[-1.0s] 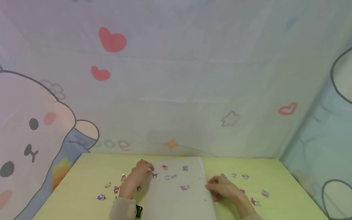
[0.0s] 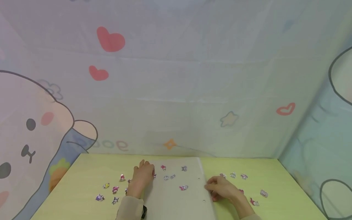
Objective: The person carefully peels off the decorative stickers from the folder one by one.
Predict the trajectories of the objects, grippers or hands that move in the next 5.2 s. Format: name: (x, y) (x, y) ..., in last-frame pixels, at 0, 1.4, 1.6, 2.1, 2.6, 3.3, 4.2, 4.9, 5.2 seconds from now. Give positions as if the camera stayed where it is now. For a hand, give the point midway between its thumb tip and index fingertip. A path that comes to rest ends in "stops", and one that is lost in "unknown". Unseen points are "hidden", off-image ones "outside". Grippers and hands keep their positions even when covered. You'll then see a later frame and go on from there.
dark purple cartoon sticker: (155, 177) (140, 182) (134, 180) (112, 185) (91, 191) (83, 196) stops
left hand: (159, 170) (147, 176) (141, 176) (120, 179) (100, 184) (92, 189) (94, 185) (136, 175) (160, 175)

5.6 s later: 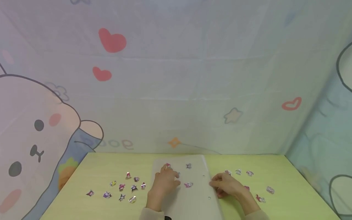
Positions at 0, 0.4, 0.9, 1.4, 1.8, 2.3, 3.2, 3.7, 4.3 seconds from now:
wide pink and white cartoon sticker: (189, 185) (189, 185) (189, 185) (189, 185) (190, 185) (192, 186) (161, 187) (130, 199) (120, 209)
left hand: (184, 175) (189, 180) (190, 181) (189, 179) (191, 181) (192, 179) (164, 179) (135, 189) (128, 198)

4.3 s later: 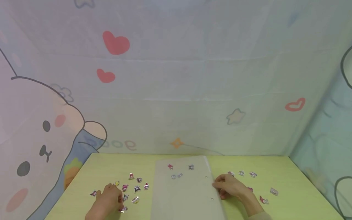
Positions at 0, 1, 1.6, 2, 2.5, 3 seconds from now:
left hand: (131, 199) (131, 192) (147, 188) (159, 176) (169, 163) (176, 162)

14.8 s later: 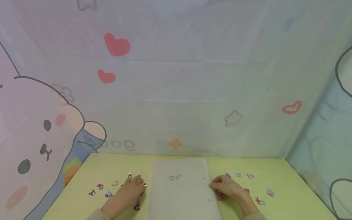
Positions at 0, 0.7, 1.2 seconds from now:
left hand: (148, 189) (172, 172) unknown

